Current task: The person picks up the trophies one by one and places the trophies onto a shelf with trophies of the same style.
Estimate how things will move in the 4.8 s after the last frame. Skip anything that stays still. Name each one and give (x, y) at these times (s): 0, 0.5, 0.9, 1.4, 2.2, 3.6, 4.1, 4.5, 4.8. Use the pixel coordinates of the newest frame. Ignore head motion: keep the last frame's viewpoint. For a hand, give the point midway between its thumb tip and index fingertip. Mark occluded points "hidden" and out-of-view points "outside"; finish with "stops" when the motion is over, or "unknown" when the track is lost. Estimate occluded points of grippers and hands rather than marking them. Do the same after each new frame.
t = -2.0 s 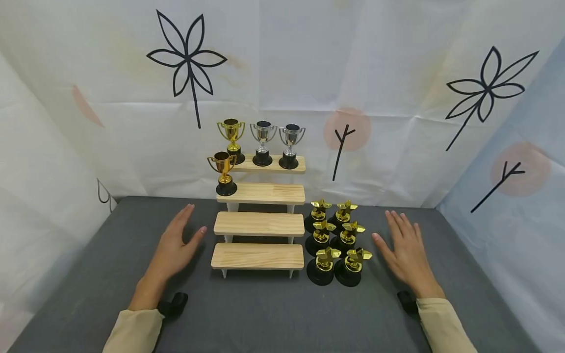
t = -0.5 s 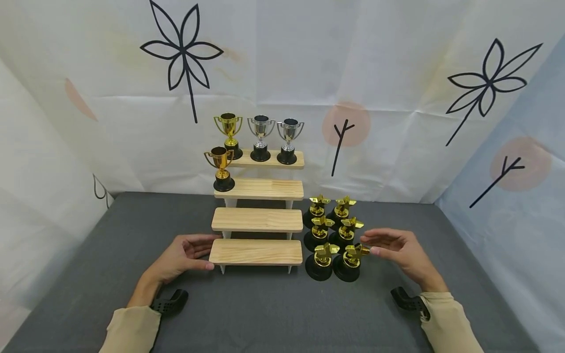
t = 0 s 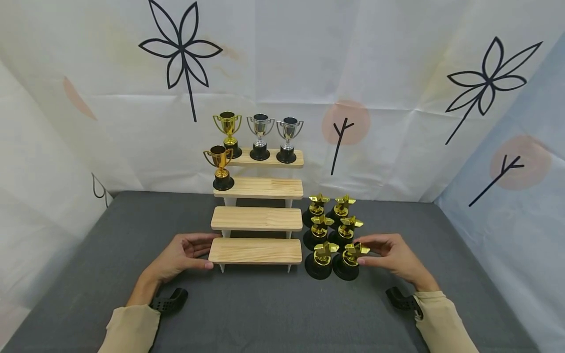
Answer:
gold star trophy with black base: (350, 261) (351, 261) (359, 256) (369, 249) (353, 220) (273, 181) (261, 176) (258, 173) (257, 172)
right hand: (358, 252) (358, 253) (367, 246) (381, 238) (364, 206) (272, 163) (258, 161) (254, 160) (254, 158)

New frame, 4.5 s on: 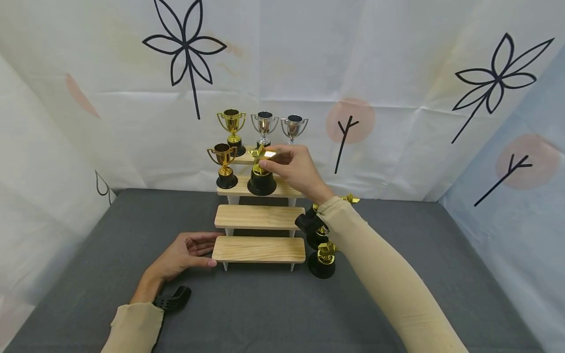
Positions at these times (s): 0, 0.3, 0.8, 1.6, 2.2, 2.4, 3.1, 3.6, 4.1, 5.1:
gold star trophy with black base: (325, 260) (325, 260) (325, 260) (325, 260) (325, 260) (325, 260) (324, 259) (324, 260) (324, 260) (333, 247)
right hand: (258, 158) (258, 157) (263, 155) (302, 180) (329, 221) (334, 230) (330, 248) (327, 251) (326, 252) (341, 237)

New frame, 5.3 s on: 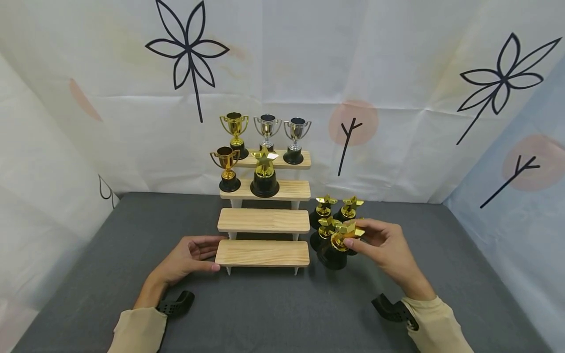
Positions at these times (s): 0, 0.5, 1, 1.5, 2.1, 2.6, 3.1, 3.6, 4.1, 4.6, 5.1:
gold star trophy with black base: (338, 245) (328, 218) (310, 192) (299, 178) stops
right hand: (346, 235) (334, 208) (313, 178) (300, 165) (296, 162) (297, 162) (316, 169) (339, 197) (362, 210) (366, 216) (357, 225)

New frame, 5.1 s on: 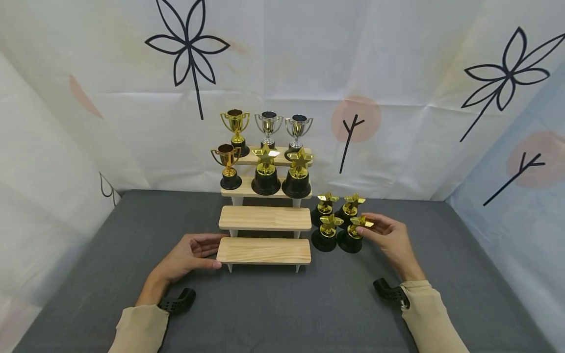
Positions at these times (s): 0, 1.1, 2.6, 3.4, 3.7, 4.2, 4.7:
gold star trophy with black base: (353, 234) (360, 231) (321, 226) (262, 215) (252, 212) (241, 209) (236, 208)
right hand: (359, 223) (367, 220) (326, 215) (262, 201) (248, 198) (237, 195) (230, 195)

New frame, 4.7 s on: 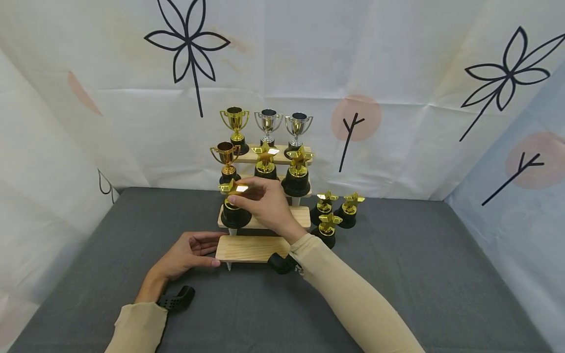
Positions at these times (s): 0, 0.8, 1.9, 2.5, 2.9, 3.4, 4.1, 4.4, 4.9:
gold star trophy with black base: (326, 231) (326, 231) (326, 231) (326, 231) (325, 232) (325, 231) (336, 221) (340, 218) (332, 221)
right hand: (229, 193) (249, 192) (324, 209) (339, 212) (331, 221) (329, 222) (344, 211) (349, 208) (340, 210)

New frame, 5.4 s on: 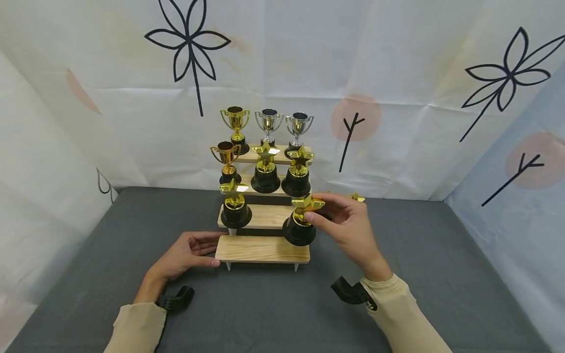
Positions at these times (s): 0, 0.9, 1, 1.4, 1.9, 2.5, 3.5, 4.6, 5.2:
gold star trophy with black base: (302, 221) (269, 208) stops
right hand: (307, 208) (268, 194) (265, 192) (265, 191) (270, 192) (294, 203) (347, 198) (363, 199) (355, 204)

